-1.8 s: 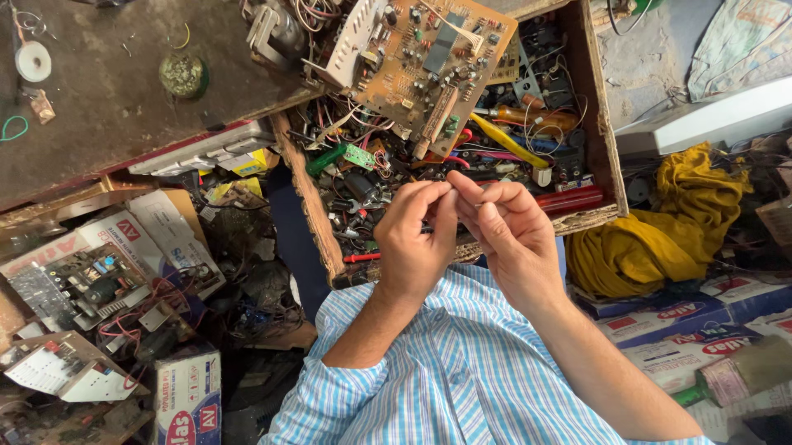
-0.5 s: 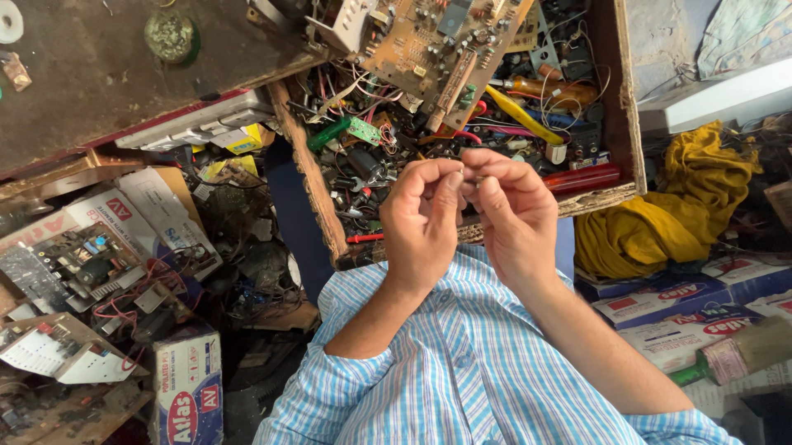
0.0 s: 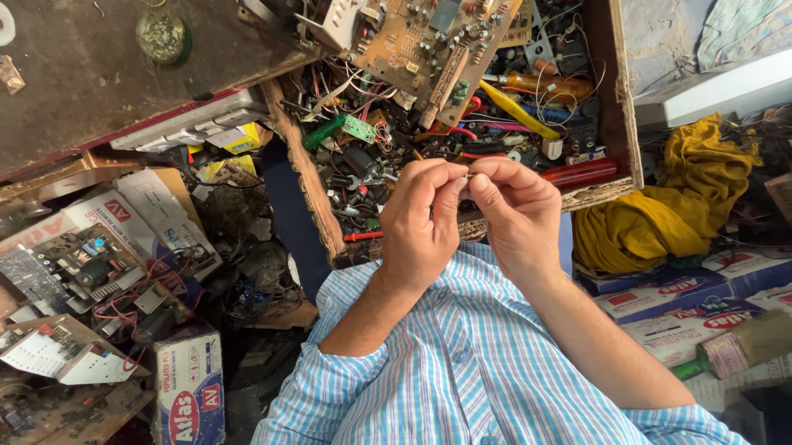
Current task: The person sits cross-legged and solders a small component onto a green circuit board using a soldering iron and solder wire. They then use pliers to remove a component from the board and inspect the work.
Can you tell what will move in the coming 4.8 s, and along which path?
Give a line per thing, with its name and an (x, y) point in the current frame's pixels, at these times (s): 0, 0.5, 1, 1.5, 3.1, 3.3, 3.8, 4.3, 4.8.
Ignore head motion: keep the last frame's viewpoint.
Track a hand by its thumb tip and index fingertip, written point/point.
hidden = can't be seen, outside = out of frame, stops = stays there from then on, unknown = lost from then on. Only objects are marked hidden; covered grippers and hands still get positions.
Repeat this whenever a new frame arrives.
large green and brown circuit board: (433, 35) (433, 35) (433, 35) (433, 35) (433, 35) (433, 35) (433, 35) (424, 11) outside
right hand: (480, 183)/(478, 169) (482, 176)/(479, 180) (489, 169)/(487, 170) (483, 170)/(478, 171) (546, 162)/(546, 189) (550, 175)/(548, 202) (540, 61)/(559, 45) (555, 27)/(556, 30) outside

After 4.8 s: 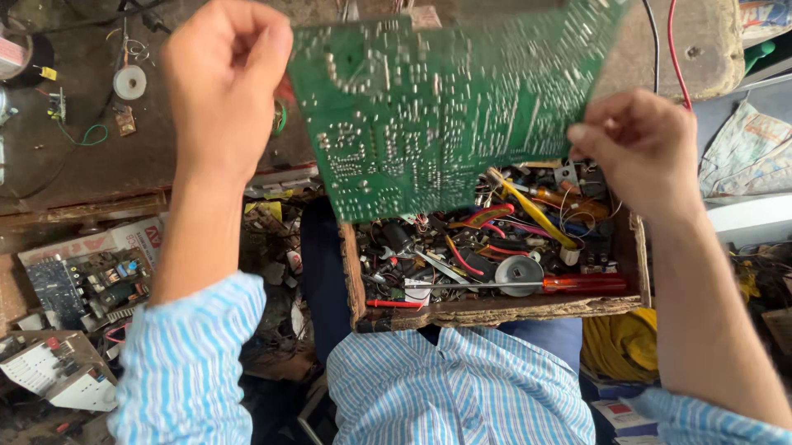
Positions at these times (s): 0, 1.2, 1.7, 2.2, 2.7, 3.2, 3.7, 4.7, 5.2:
large green and brown circuit board: (439, 105) (459, 101) (469, 104) (454, 105) stops
wooden tool drawer: (493, 247) (490, 205) (526, 167) (504, 183) stops
left hand: (280, 24)/(281, 36) (317, 3)/(323, 20) (319, 33)/(323, 44) (318, 63)/(321, 81) (254, 173)/(253, 188) (227, 270)/(225, 282) (209, 306)/(203, 317) (162, 164)/(145, 173) unknown
right hand: (577, 126)/(590, 126) (500, 259)/(510, 263) (500, 212)/(500, 211) (398, 304)/(407, 237) (253, 282)/(217, 218) (256, 327)/(243, 284) (247, 440)/outside outside (400, 429)/(403, 428)

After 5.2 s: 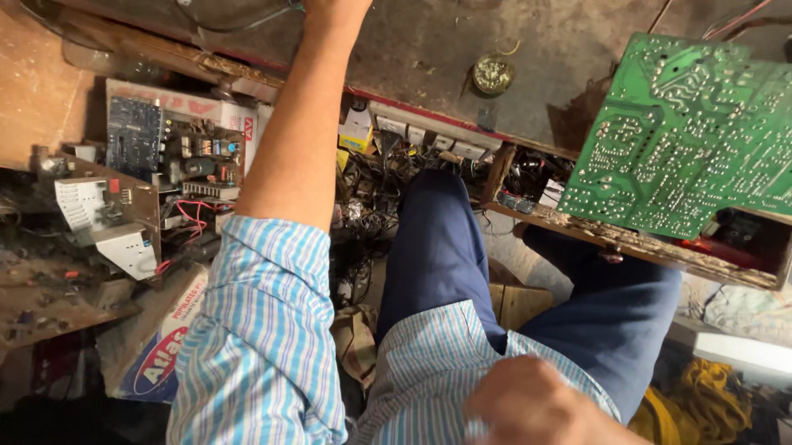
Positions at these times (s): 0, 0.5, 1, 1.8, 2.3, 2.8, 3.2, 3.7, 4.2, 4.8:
white spool of copper wick: hidden outside (597, 282) (618, 293) (614, 305) (614, 294) (612, 295) (623, 306) (629, 309) (623, 306)
right hand: (497, 420)/(525, 422) (679, 392)/(695, 396) (645, 290)/(648, 287) (611, 294)/(636, 276) (609, 297)/(618, 290) (608, 301)/(628, 286) (611, 296)/(620, 293) (620, 298)/(628, 301) (631, 306)/(630, 293) (625, 297)/(623, 304)

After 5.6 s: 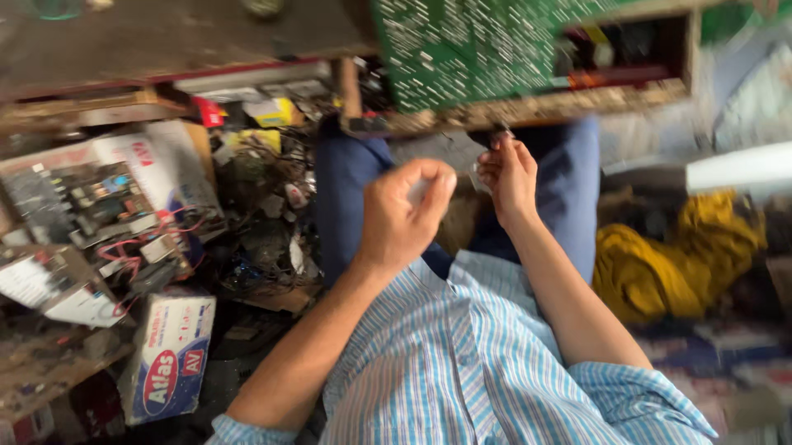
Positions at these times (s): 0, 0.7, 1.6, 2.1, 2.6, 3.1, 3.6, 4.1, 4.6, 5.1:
white spool of copper wick: (420, 193) (310, 266) (246, 71) (266, 25) (269, 27) (265, 26) (252, 109) (395, 133) (404, 133) (407, 31)
yellow soldering iron: hidden hidden (714, 97) (405, 49) (370, 37) (368, 36) (581, 122) (732, 260) (713, 241) (570, 203)
left hand: (446, 176)/(447, 179) (329, 248)/(331, 246) (257, 36)/(262, 47) outside/(277, 4) outside/(280, 9) outside/(275, 6) (269, 90)/(267, 81) (412, 128)/(409, 115) (425, 126)/(419, 113) (432, 24)/outside
right hand: (506, 134)/(496, 144) (457, 93)/(455, 98) (702, 138)/(642, 151) (423, 77)/(430, 44) (386, 61)/(384, 27) (388, 61)/(387, 28) (594, 153)/(576, 142) (749, 292)/(699, 265) (639, 290)/(661, 267) (553, 219)/(599, 210)

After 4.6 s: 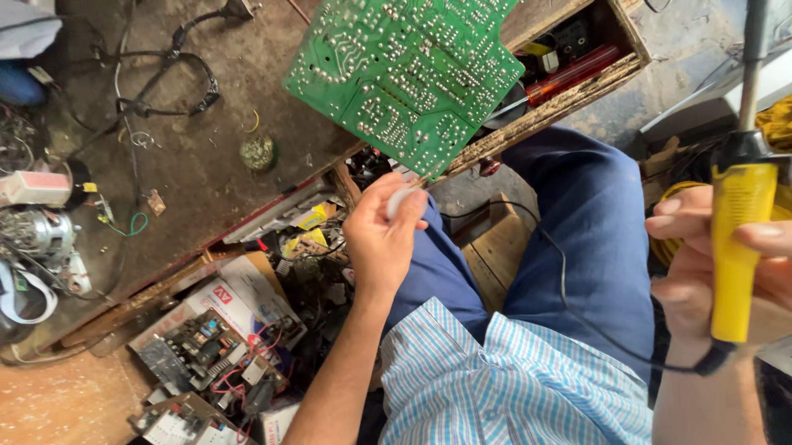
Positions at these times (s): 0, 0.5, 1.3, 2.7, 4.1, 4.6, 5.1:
white spool of copper wick: (403, 204) (366, 132) (356, 98) (386, 78) (389, 86) stops
yellow soldering iron: (742, 192) (572, 210) (572, 186) (508, 166) (499, 164) (507, 174) (506, 176)
left hand: (417, 191)/(410, 181) (381, 119)/(362, 96) (393, 114)/(333, 57) (409, 104)/(383, 52) (412, 111)/(390, 63) stops
right hand: (688, 270)/(702, 236) (563, 231)/(603, 206) (564, 214)/(597, 185) (510, 185)/(521, 167) (499, 190)/(504, 167) (513, 190)/(519, 176) (515, 187)/(521, 179)

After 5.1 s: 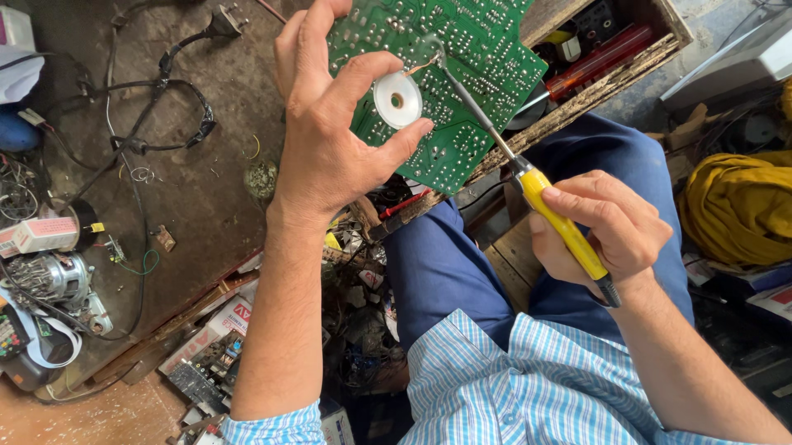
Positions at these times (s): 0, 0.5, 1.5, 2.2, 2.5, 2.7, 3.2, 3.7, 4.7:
yellow soldering iron: (533, 184) (529, 173) (525, 171) (532, 168) (530, 168) (536, 176) (547, 186) (537, 175) (526, 177)
right hand: (543, 195)/(551, 189) (537, 187)/(546, 178) (531, 189)/(539, 176) (537, 188)/(549, 175) (536, 189)/(544, 174) (543, 196)/(554, 182) (554, 196)/(565, 189) (544, 188)/(555, 182) (531, 197)/(538, 183)

